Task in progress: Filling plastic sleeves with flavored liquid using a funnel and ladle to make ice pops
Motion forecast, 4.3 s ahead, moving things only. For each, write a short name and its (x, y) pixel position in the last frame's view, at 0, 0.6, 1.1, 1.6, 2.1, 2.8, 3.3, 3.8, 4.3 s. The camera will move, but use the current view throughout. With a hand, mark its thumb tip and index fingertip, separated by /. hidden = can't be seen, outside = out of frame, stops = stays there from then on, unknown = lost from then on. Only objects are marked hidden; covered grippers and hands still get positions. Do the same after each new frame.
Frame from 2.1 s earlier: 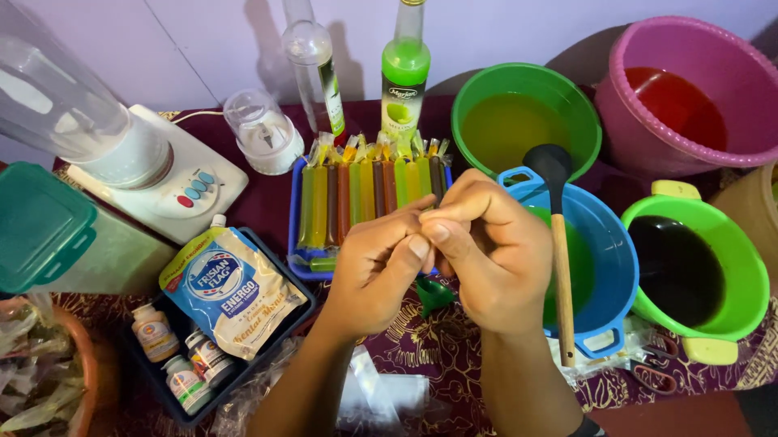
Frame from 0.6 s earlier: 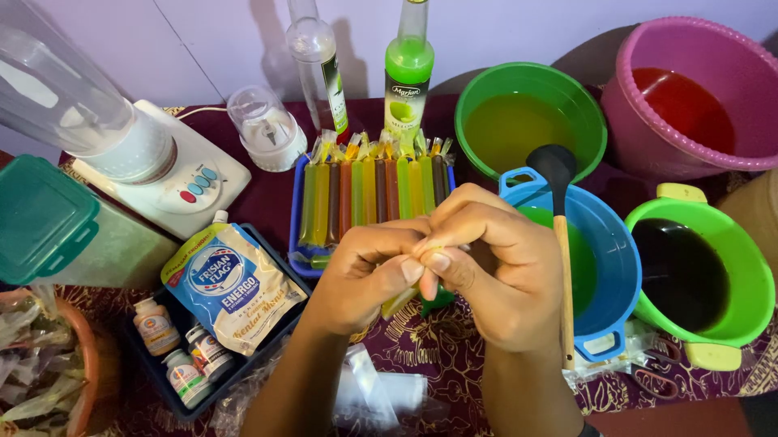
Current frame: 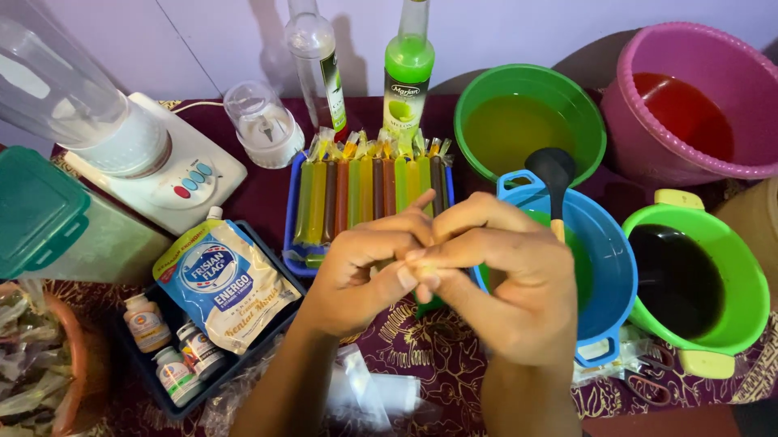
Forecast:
yellow ice pop sleeve: (419, 274) (412, 271) (378, 263) (363, 303) (369, 345) (380, 352) (381, 365) (381, 371) (372, 378)
left hand: (424, 277)/(417, 297) (425, 285)/(409, 305) (388, 236)/(388, 264) (316, 264)/(335, 287) (324, 309)/(335, 330) (327, 323)/(341, 338) (337, 337)/(353, 348) (343, 340)/(362, 346) (335, 359)/(349, 361)
right hand: (424, 275)/(420, 269) (423, 265)/(425, 260) (431, 245)/(427, 199) (384, 356)/(398, 302) (408, 382)/(395, 350) (413, 385)/(405, 383) (418, 391)/(405, 394) stops

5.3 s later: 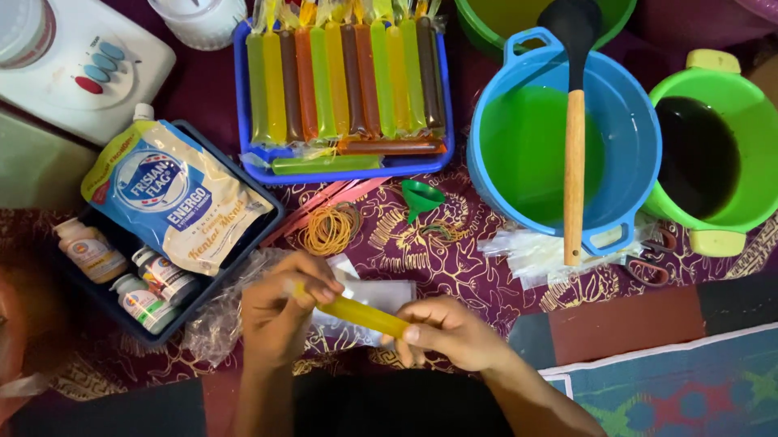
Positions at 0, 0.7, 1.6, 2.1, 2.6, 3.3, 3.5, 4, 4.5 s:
yellow ice pop sleeve: (356, 312) (334, 282) (354, 344) (403, 350) (425, 357) (416, 346) (419, 344) (423, 297) (491, 258)
thin rubber band tie: hidden (427, 234) (431, 250) (424, 312) hidden hidden hidden hidden hidden
left hand: (312, 295)/(329, 299) (279, 265)/(301, 266) (360, 346)/(374, 350) (403, 347)/(413, 338) (427, 367)/(436, 353) (442, 388)/(447, 379) (435, 379)/(444, 365) (411, 289)/(416, 278) (480, 243)/(471, 233)
right hand: (403, 335)/(387, 343) (430, 249)/(430, 238) (439, 270)/(435, 262) (438, 301)/(428, 298) (431, 327)/(435, 326) (447, 362)/(439, 360) (447, 353)/(437, 347) (447, 306)/(439, 301) (450, 313)/(452, 302)

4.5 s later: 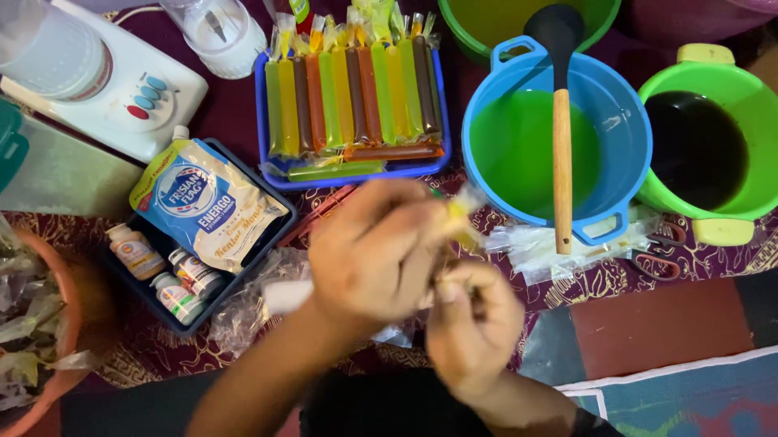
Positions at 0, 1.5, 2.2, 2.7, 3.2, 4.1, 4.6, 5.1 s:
yellow ice pop sleeve: (459, 225) (430, 250) (401, 339) (453, 226) (522, 331) (396, 223) (392, 223) (399, 230)
thin rubber band tie: hidden (444, 274) (439, 270) (436, 268) (423, 250) (405, 224) (403, 212) hidden
left hand: (449, 212)/(441, 204) (433, 239)/(417, 235) (432, 302)/(421, 306) (439, 240)/(428, 231) (437, 291)/(432, 296) (397, 216)/(389, 209) (393, 202)/(384, 204) (404, 201)/(391, 207)
right hand: (443, 291)/(445, 280) (458, 291)/(453, 282) (457, 287)/(465, 289) (442, 285)/(448, 276) (464, 307)/(471, 271) (416, 224)/(408, 228) (414, 224)/(411, 207) (410, 215)/(411, 214)

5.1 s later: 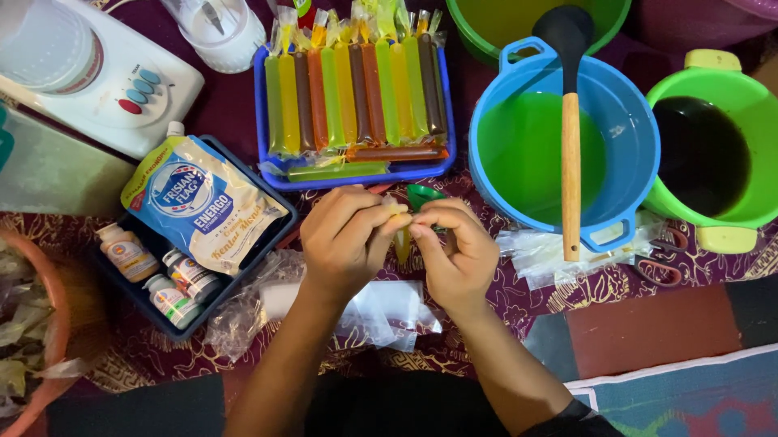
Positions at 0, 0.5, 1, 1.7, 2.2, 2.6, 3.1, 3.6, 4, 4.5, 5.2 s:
yellow ice pop sleeve: (401, 239) (400, 235) (400, 236) (409, 233) (407, 234) (406, 236) (412, 209) (410, 233) (415, 222) (404, 240) (401, 239)
left hand: (407, 210)/(393, 215) (413, 202)/(391, 211) (407, 200)/(395, 214) (401, 218)/(400, 217) (402, 213)/(404, 213) (402, 216)/(404, 220) (416, 225)/(409, 222) (409, 221)/(406, 224) (403, 226)/(405, 239) (403, 226)/(409, 221) (405, 224)/(399, 226)
right hand: (412, 223)/(413, 221) (405, 235)/(409, 237) (405, 227)/(409, 226) (417, 218)/(409, 214) (415, 217)/(416, 217) (414, 217)/(409, 215) (421, 216)/(413, 214) (422, 221)/(417, 225) (421, 232)/(419, 228) stops

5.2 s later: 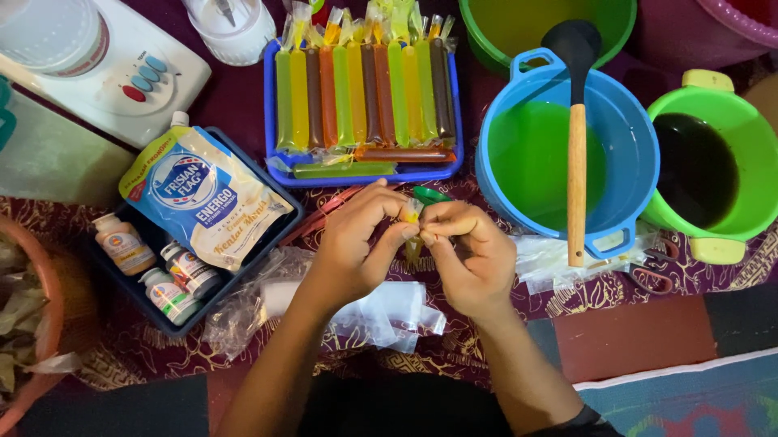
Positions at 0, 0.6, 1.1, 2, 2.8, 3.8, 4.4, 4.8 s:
yellow ice pop sleeve: (412, 239) (412, 236) (407, 229) (412, 240) (401, 248) (390, 241) (393, 237) (401, 234)
thin rubber band tie: hidden hidden hidden hidden (417, 234) (408, 229) (404, 216) (406, 212)
left hand: (418, 224)/(411, 226) (415, 222)/(406, 230) (410, 228)/(411, 233) (403, 230)/(414, 228) (409, 231)/(407, 228) (406, 230)/(403, 236) (390, 198)/(391, 202) (379, 186)/(379, 191)
right hand: (424, 232)/(428, 234) (432, 217)/(428, 230) (429, 226)/(426, 239) (428, 227)/(426, 239) (424, 224)/(424, 235) (419, 221)/(416, 234) (419, 224)/(423, 236) (424, 231)/(426, 241)

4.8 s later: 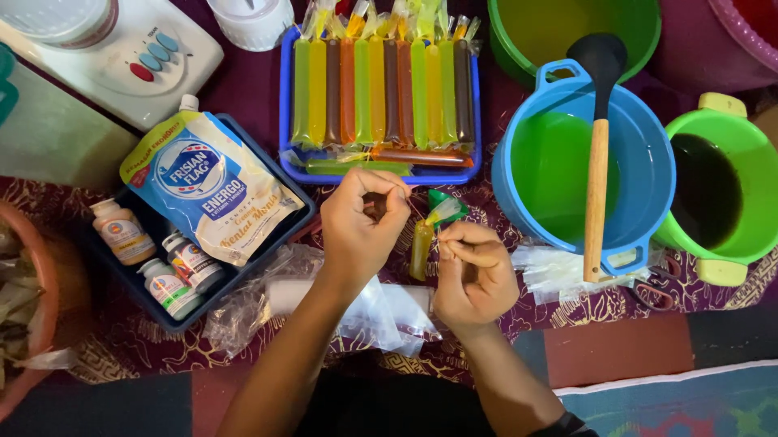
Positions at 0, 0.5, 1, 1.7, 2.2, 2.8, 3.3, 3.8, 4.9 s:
yellow ice pop sleeve: (422, 243) (423, 240) (429, 243) (407, 246) (370, 215) (367, 176) (354, 171) stops
left hand: (397, 191)/(398, 196) (389, 184)/(390, 189) (419, 211)/(416, 213) (375, 234)/(373, 227) (346, 211)/(353, 204) (349, 215)/(336, 187) (368, 272)/(356, 221) (382, 340)/(386, 329) outside
right hand: (443, 240)/(445, 250) (446, 243)/(450, 254) (444, 231)/(450, 239) (409, 264)/(418, 242) (427, 245)/(425, 221) (418, 190)/(411, 173) (405, 187)/(405, 151) (427, 226)/(428, 199) outside

